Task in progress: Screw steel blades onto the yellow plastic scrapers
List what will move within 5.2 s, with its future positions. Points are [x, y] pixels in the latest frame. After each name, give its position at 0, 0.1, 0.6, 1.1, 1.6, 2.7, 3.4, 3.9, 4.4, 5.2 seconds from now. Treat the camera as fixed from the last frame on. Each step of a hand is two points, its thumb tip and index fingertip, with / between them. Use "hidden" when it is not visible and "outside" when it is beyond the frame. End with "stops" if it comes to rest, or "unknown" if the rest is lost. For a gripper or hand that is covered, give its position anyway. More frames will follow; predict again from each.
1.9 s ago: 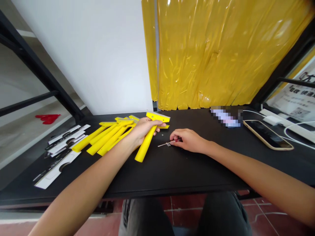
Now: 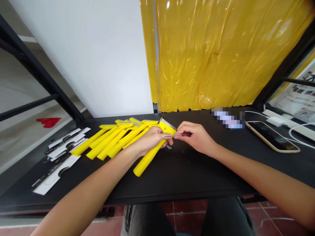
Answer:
yellow plastic scraper: [153, 150] [152, 150] [153, 151] [161, 148] [160, 153] [150, 141] [150, 141] [153, 147] [156, 156] [158, 155]
small red-handled screwdriver: [178, 135] [178, 134] [182, 129] [190, 136] [184, 151] [175, 144] [169, 144] [181, 144] [181, 142] [181, 126]
left hand: [175, 136]/[172, 144] [176, 136]/[172, 144] [175, 139]/[173, 147] [172, 128]/[180, 137] [178, 142]/[181, 138] [161, 124]/[158, 124] [164, 125]/[159, 126] [171, 131]/[168, 131] [178, 138]/[174, 138] [178, 139]/[172, 140]
right hand: [175, 136]/[177, 138] [175, 137]/[178, 138] [174, 139]/[178, 134] [181, 137]/[185, 136] [185, 135]/[182, 139] [173, 149]/[172, 146] [169, 148]/[169, 147] [176, 137]/[174, 136] [178, 136]/[174, 135] [174, 134]/[178, 132]

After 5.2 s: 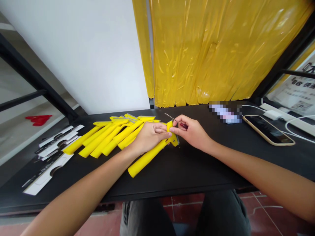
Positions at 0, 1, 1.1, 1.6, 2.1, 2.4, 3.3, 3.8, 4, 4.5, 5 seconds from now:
yellow plastic scraper: [153, 152] [154, 147] [154, 147] [166, 127] [165, 125] [166, 124] [152, 149] [144, 140] [144, 141] [143, 142] [142, 143]
small red-handled screwdriver: [177, 122] [174, 120] [174, 119] [179, 118] [179, 120] [182, 118] [177, 116] [180, 118] [179, 121] [178, 122] [176, 125]
left hand: [174, 135]/[168, 137] [175, 131]/[169, 135] [174, 130]/[169, 134] [168, 132]/[173, 126] [166, 132]/[174, 128] [167, 131]/[172, 124] [173, 130]/[173, 131] [163, 121]/[161, 124] [163, 121]/[161, 124] [162, 123]/[158, 130] [160, 125]/[152, 132]
right hand: [170, 130]/[175, 128] [171, 128]/[173, 129] [170, 127]/[173, 129] [176, 115]/[184, 128] [177, 127]/[179, 131] [180, 126]/[188, 128] [178, 120]/[177, 120] [183, 122]/[176, 122] [182, 124]/[174, 123] [180, 124]/[174, 124] [176, 126]/[180, 126]

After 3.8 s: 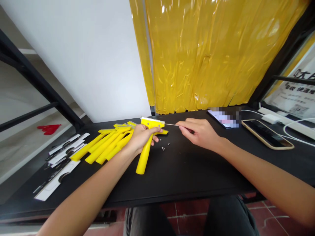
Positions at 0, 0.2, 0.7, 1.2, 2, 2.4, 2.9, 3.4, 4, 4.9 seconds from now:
small red-handled screwdriver: [179, 126] [178, 129] [178, 129] [176, 132] stops
left hand: [163, 129]/[161, 132] [163, 129]/[162, 131] [163, 131]/[159, 138] [161, 132]/[153, 139] [159, 130]/[153, 138] [160, 131]/[154, 139] stops
right hand: [182, 130]/[175, 129] [181, 131]/[174, 131] [179, 131]/[174, 131] [176, 134]/[180, 133] [177, 133]/[180, 137] [178, 130]/[182, 136] [177, 132]/[181, 134] [176, 134]/[181, 139] [176, 134]/[180, 134] [176, 133]/[179, 137]

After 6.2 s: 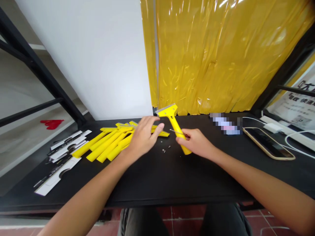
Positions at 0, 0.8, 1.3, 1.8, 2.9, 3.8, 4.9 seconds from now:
yellow plastic scraper: [177, 129] [193, 128] [194, 126] stops
small red-handled screwdriver: [181, 134] [195, 135] [196, 135] [195, 135] [194, 135] [195, 135] [182, 135]
yellow plastic scraper: hidden [113, 146] [113, 146] [113, 146] [114, 134] [116, 133] [146, 141]
yellow plastic scraper: hidden [145, 132] [150, 142] stops
yellow plastic scraper: hidden [119, 148] [127, 140] stops
left hand: [160, 126]/[161, 125] [151, 141]/[150, 138] [129, 140]/[125, 134] [121, 136]/[116, 136] [121, 135]/[119, 132] [122, 132]/[122, 127] [160, 125]/[161, 132]
right hand: [178, 140]/[185, 143] [193, 137]/[204, 142] [191, 138]/[204, 143] [191, 138]/[204, 142] [190, 137]/[203, 142] [190, 137]/[204, 142] [186, 137]/[183, 135]

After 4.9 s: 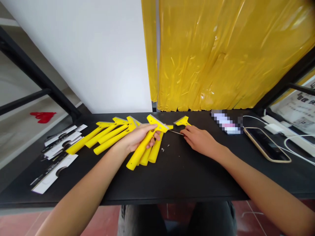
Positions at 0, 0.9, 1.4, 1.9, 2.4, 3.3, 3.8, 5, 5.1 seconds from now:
small red-handled screwdriver: [182, 134] [171, 126] [171, 132] [167, 139] [171, 134] hidden hidden hidden hidden
yellow plastic scraper: [144, 143] [142, 147] [140, 146] [139, 143] [140, 144] [145, 159] [146, 159] [139, 142] [138, 145]
left hand: [159, 125]/[160, 132] [164, 134]/[163, 136] [160, 131]/[159, 134] [157, 125]/[156, 127] [159, 127]/[157, 130] [169, 141]/[169, 146] [170, 144]/[169, 147] [158, 128]/[154, 135] [158, 127]/[156, 133]
right hand: [185, 136]/[182, 134] [163, 128]/[163, 130] [167, 135]/[167, 136] [162, 142]/[162, 140] [166, 135]/[166, 136] [167, 137]/[163, 138] [164, 136]/[164, 130] [172, 142]/[172, 141] [171, 145]/[170, 142]

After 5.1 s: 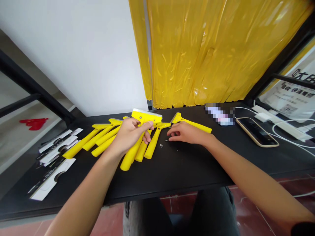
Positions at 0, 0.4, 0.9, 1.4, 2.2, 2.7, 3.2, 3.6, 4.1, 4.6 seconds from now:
small red-handled screwdriver: hidden hidden hidden [175, 127] [175, 127] [175, 127] [175, 127] [179, 126] [176, 110] [170, 114]
yellow plastic scraper: [136, 142] [150, 156] [150, 151] stops
left hand: [155, 123]/[153, 130] [162, 128]/[164, 132] [162, 127]/[163, 134] [163, 130]/[163, 134] [165, 132]/[166, 135] [165, 133]/[166, 137] [161, 129]/[163, 134] [161, 129]/[163, 134] [163, 131]/[164, 135] [164, 131]/[165, 135]
right hand: [169, 140]/[168, 138] [167, 141]/[166, 142] [166, 138]/[166, 140] [171, 123]/[172, 126] [168, 128]/[166, 128] [165, 131]/[166, 129] [179, 116]/[180, 119] [183, 129]/[187, 129] [190, 106]/[190, 105] [183, 113]/[183, 113]

